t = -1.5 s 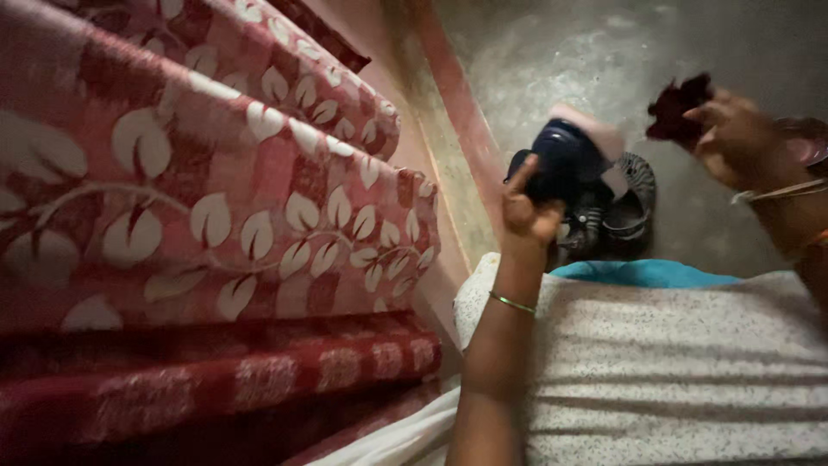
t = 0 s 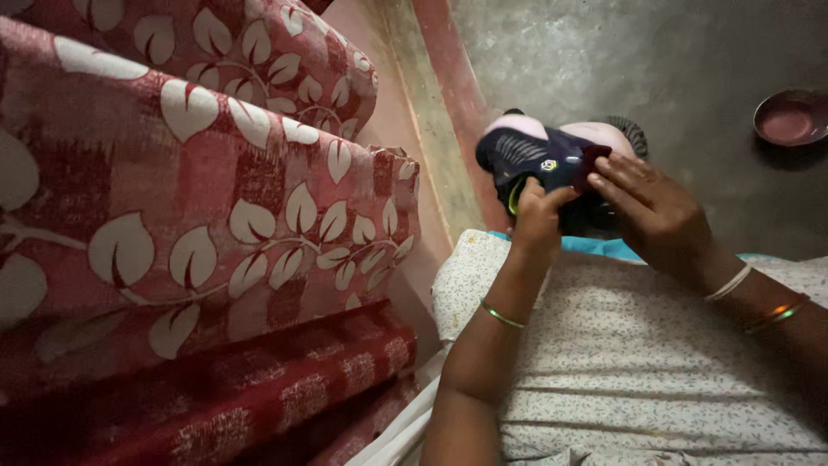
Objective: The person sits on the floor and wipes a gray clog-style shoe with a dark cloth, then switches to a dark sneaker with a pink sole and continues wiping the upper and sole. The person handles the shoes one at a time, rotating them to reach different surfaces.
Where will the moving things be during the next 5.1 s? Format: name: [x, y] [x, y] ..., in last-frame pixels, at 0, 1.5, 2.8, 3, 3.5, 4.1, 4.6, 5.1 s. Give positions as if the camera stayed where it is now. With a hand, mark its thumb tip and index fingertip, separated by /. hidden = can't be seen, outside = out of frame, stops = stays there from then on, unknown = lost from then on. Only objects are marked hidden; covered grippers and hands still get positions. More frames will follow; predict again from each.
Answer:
navy sneaker with pink sole: [550, 158] [545, 165] [583, 121] [536, 131] [626, 130] [610, 110] [620, 138] [605, 140]
dark maroon cloth: [591, 164] [579, 203] [638, 157] [587, 187] [633, 174] [611, 160] [628, 158] [645, 155]
left hand: [576, 188]/[567, 168] [539, 188]/[574, 206] [632, 243]/[624, 218] [596, 212]/[590, 215] [631, 267]/[623, 249] [612, 239]/[608, 229] [617, 229]/[622, 218] [583, 194]/[570, 139]
right hand: [613, 201]/[596, 172] [592, 235]/[583, 213] [646, 177]/[648, 156] [601, 218]/[595, 195] [643, 175]/[644, 158] [593, 209]/[615, 156] [627, 178]/[646, 150] [625, 188]/[640, 154]

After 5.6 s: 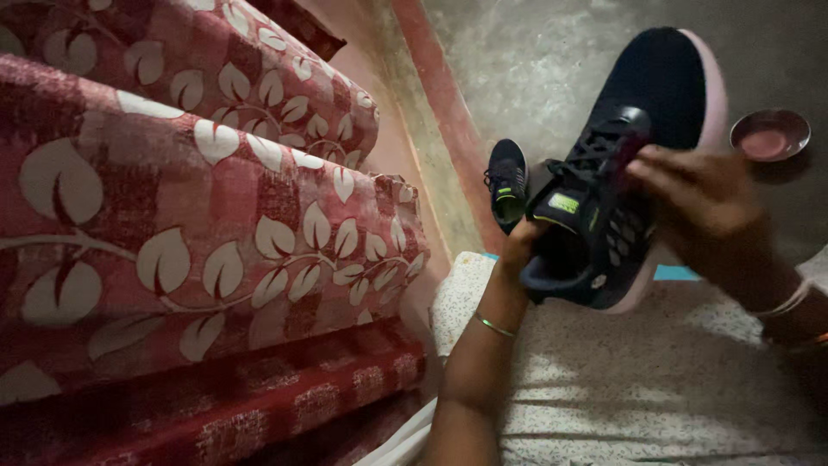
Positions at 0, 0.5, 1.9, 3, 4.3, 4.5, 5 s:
navy sneaker with pink sole: [621, 168] [627, 170] [589, 173] [591, 151] [610, 218] [608, 227] [657, 235]
dark maroon cloth: [629, 166] [664, 154] [625, 171] [620, 174] [701, 135] [711, 130] [679, 122]
left hand: [546, 221]/[573, 188] [549, 213]/[576, 192] [535, 206]/[560, 182] [552, 201]/[547, 162] [554, 196]/[545, 144] [558, 180]/[558, 141] [644, 221]/[616, 164]
right hand: [642, 195]/[636, 167] [673, 182]/[673, 151] [637, 190]/[635, 167] [614, 199]/[619, 164] [702, 169]/[695, 154] [719, 151]/[707, 135] [689, 147]/[694, 116]

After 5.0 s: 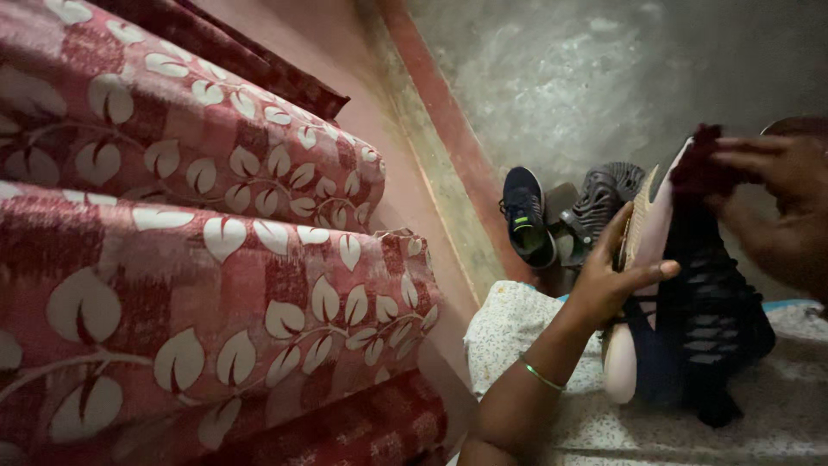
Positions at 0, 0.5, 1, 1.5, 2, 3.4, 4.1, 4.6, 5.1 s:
navy sneaker with pink sole: [686, 282] [681, 289] [673, 289] [683, 289] [649, 272] [655, 267] [668, 276] [608, 241] [558, 223]
dark maroon cloth: [701, 168] [670, 214] [665, 223] [703, 187] [648, 227] [652, 237] [686, 211] [618, 264] [614, 286]
left hand: [670, 271]/[635, 205] [673, 278]/[635, 205] [660, 277]/[615, 211] [688, 285]/[625, 211] [646, 269]/[599, 202] [655, 267]/[597, 199] [680, 269]/[613, 210] [602, 235]/[550, 196] [523, 215]/[474, 204]
right hand: [714, 195]/[717, 162] [688, 250]/[688, 208] [677, 248]/[673, 209] [719, 213]/[718, 177] [669, 257]/[657, 226] [671, 265]/[660, 232] [702, 234]/[692, 202] [628, 285]/[621, 255] [632, 302]/[607, 275]

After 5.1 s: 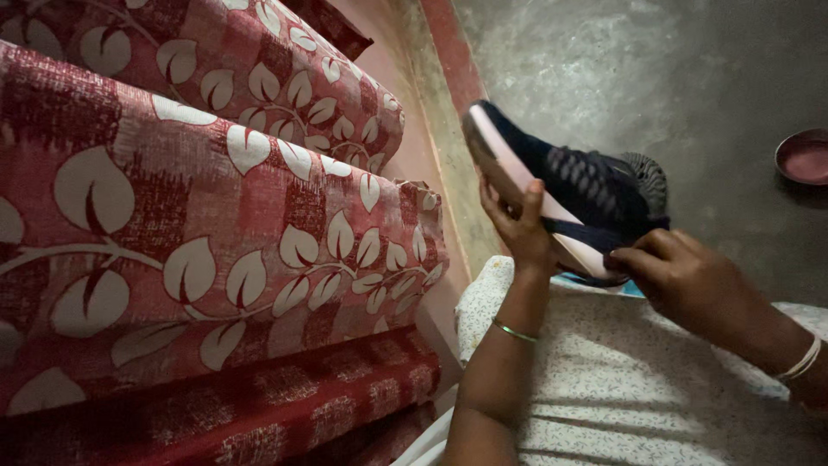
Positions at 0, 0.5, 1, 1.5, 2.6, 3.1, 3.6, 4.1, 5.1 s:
navy sneaker with pink sole: [569, 197] [558, 201] [618, 205] [550, 199] [566, 196] [558, 186] [592, 195] [557, 179] [604, 176]
dark maroon cloth: [617, 261] [639, 245] [607, 241] [617, 254] [616, 252] [649, 233] [700, 218] [671, 219] [624, 247]
left hand: [536, 184]/[487, 172] [482, 192]/[509, 163] [568, 203]/[549, 187] [468, 205]/[489, 174] [493, 202]/[519, 171] [504, 189]/[526, 156] [541, 190]/[576, 164] [537, 184]/[514, 165] [614, 198]/[535, 173]
right hand: [633, 278]/[612, 250] [645, 258]/[641, 231] [618, 273]/[602, 247] [632, 270]/[625, 247] [633, 270]/[621, 250] [663, 242]/[656, 221] [679, 226]/[667, 203] [666, 228]/[669, 212] [633, 255]/[635, 243]

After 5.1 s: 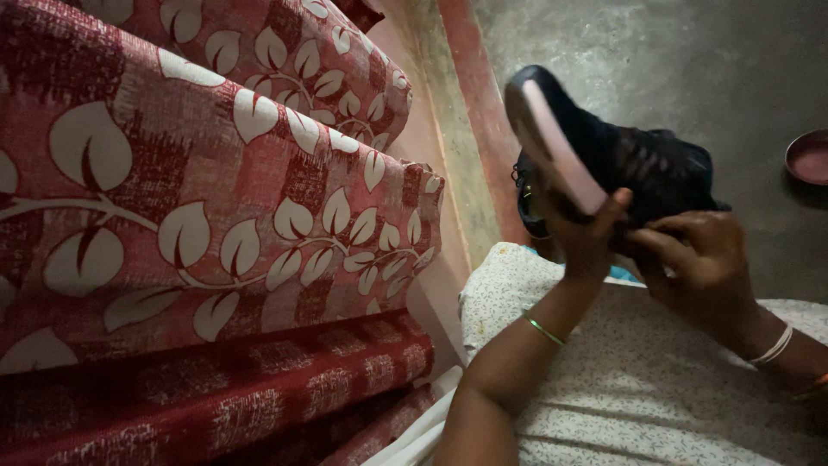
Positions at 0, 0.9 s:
navy sneaker with pink sole: [615, 168] [583, 192]
dark maroon cloth: [629, 241] [690, 222]
left hand: [623, 191]/[544, 163] [522, 180]/[558, 154]
right hand: [637, 250]/[640, 238] [675, 228]/[675, 213]

